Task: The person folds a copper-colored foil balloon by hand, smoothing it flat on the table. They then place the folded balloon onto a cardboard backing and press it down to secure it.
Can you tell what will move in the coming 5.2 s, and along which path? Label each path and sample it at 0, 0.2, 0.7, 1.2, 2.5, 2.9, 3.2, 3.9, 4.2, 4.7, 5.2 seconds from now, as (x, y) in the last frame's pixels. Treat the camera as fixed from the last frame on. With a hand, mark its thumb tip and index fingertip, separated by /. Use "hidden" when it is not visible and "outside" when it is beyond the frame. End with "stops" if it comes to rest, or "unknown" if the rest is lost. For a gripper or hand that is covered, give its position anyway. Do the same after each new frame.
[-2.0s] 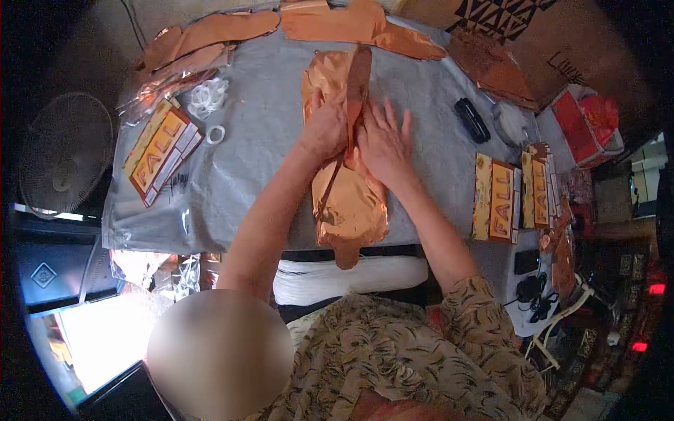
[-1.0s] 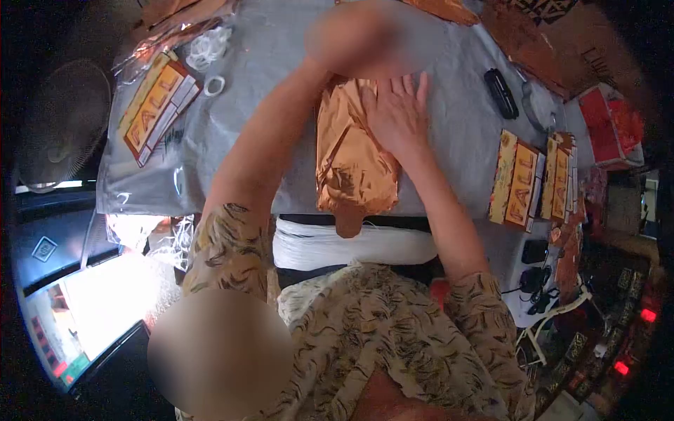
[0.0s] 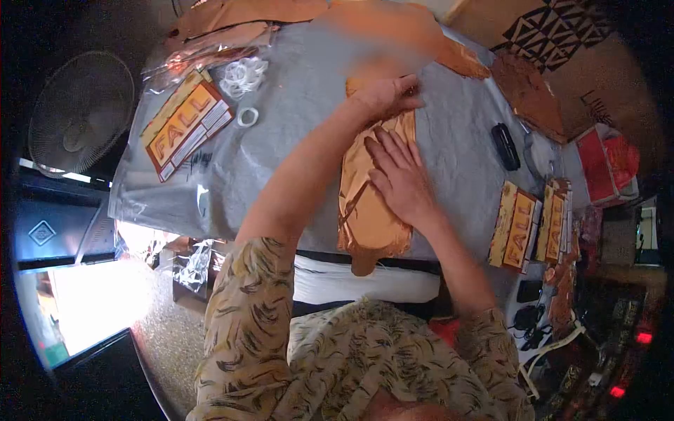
copper foil balloon: (377, 158) (376, 162) (380, 155) (382, 161) (381, 162) (369, 116) (389, 92) (387, 91) (384, 93) (385, 96) (387, 98)
left hand: (419, 104)/(415, 87) (418, 108)/(413, 87) (383, 86)/(388, 67) (345, 164)/(371, 147) (357, 168)/(390, 149) (355, 134)/(364, 118) (368, 96)/(354, 108) (362, 121)/(351, 121) (360, 125)/(346, 122) (358, 122)/(347, 121) (358, 127)/(355, 121)
right hand: (373, 170)/(376, 138) (396, 162)/(388, 141) (414, 161)/(396, 139) (413, 161)/(396, 140) (415, 159)/(397, 139) (420, 150)/(412, 129) (413, 140)/(418, 132) (408, 137)/(420, 137) (408, 131)/(419, 137) (412, 129)/(419, 136) (405, 96)/(411, 104)

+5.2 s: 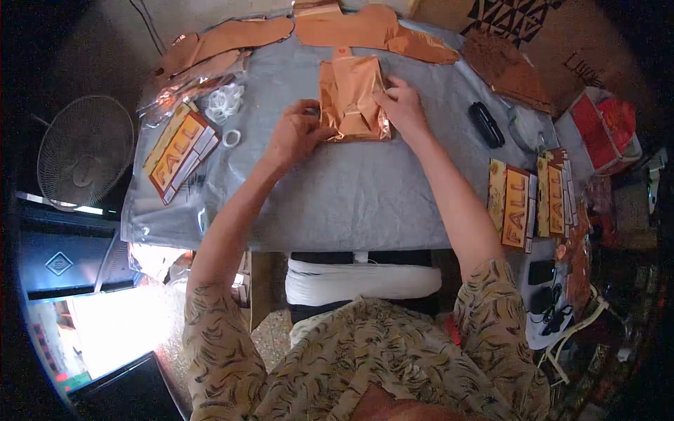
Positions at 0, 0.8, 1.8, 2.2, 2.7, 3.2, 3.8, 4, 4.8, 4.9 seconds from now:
left hand: (330, 131)/(327, 127) (333, 134)/(330, 128) (334, 130)/(327, 130) (334, 134)/(325, 129) (389, 173)/(394, 138) stops
right hand: (372, 94)/(380, 100) (373, 73)/(396, 82) (380, 92)/(387, 93) (380, 88)/(389, 98) (385, 88)/(388, 98) (378, 81)/(386, 82) (386, 93)/(394, 86) (374, 97)/(378, 67) (360, 75)/(357, 51) (353, 91)/(348, 70)

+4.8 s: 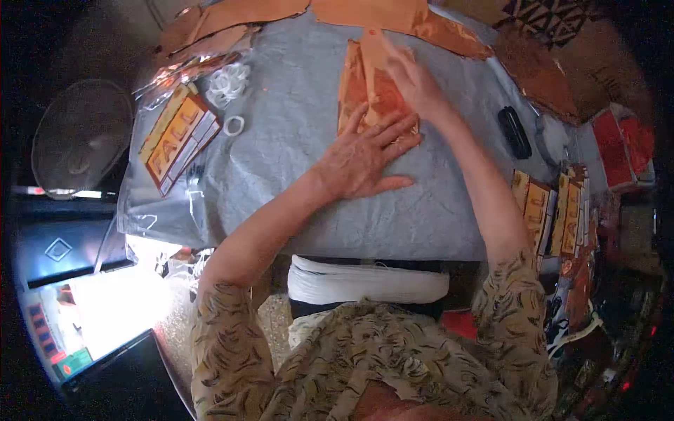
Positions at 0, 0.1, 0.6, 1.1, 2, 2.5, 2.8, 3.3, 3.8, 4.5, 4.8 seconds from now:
copper foil balloon: (375, 86) (374, 86) (378, 89) (373, 91) (378, 91) (370, 115) (376, 172) (383, 173) (384, 172) (370, 169) (370, 161)
left hand: (409, 182)/(416, 134) (408, 184)/(417, 135) (346, 127)/(364, 94) (332, 97)/(335, 68) (358, 132)/(345, 91) (320, 100)/(312, 58) (306, 137)/(336, 116) (371, 154)/(381, 119) (370, 154)/(378, 116) (323, 114)/(323, 101) (327, 103)/(323, 92)
right hand: (387, 64)/(384, 35) (378, 81)/(372, 56) (368, 98)/(364, 70) unknown

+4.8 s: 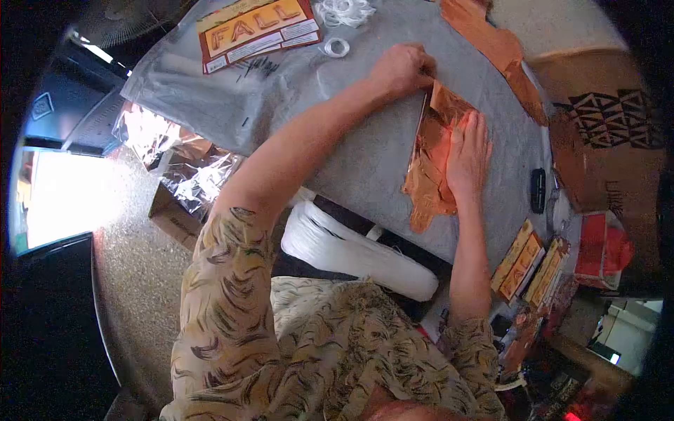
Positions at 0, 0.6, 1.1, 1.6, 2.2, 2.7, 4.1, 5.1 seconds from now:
copper foil balloon: (437, 153) (435, 152) (436, 154) (439, 152) (437, 155) (445, 155) (449, 162) (449, 162)
left hand: (431, 85)/(431, 74) (427, 82)/(431, 76) (427, 80)/(433, 75) (438, 79)/(443, 59) (437, 127)/(447, 89) (437, 140)/(453, 91) (470, 149)/(487, 117) (470, 156)/(488, 123)
right hand: (457, 128)/(475, 111) (456, 129)/(474, 111) (457, 128)/(475, 113) (456, 130)/(477, 114) (454, 132)/(474, 112) (438, 180)/(454, 146) (483, 143)/(480, 124) (489, 147)/(486, 124)

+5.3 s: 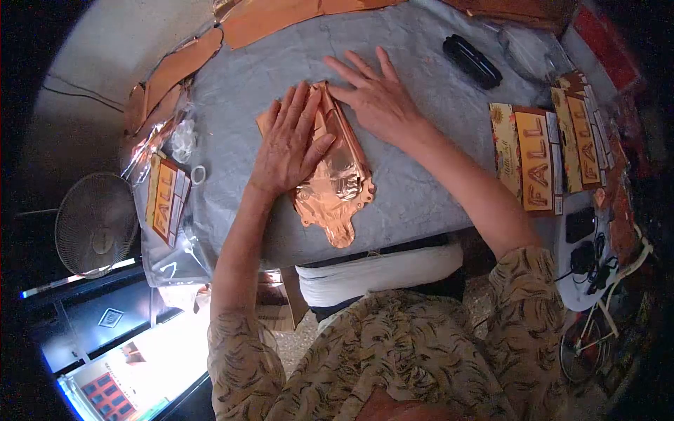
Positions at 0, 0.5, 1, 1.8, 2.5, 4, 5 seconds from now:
right hand: (354, 96)/(326, 86) (361, 94)/(329, 82) (369, 102)/(338, 80) (324, 80)/(326, 57) (304, 76)/(301, 64) (292, 89)/(288, 75) (275, 144)/(262, 122)

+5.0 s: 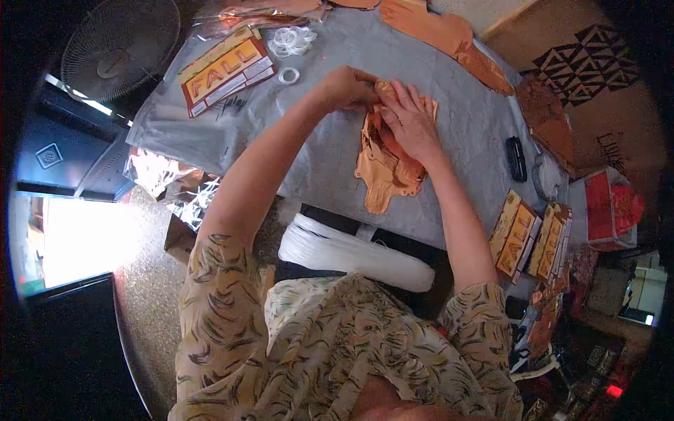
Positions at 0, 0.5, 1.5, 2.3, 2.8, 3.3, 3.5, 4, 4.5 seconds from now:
left hand: (379, 94)/(381, 84) (363, 78)/(369, 64) (374, 103)/(390, 88) (386, 136)/(403, 107) (386, 137)/(401, 107) (373, 130)/(395, 83) (348, 123)/(369, 86) (344, 140)/(364, 133) (354, 144)/(364, 137)
right hand: (383, 111)/(381, 88) (381, 113)/(377, 94) (371, 139)/(364, 120) (443, 148)/(430, 137) stops

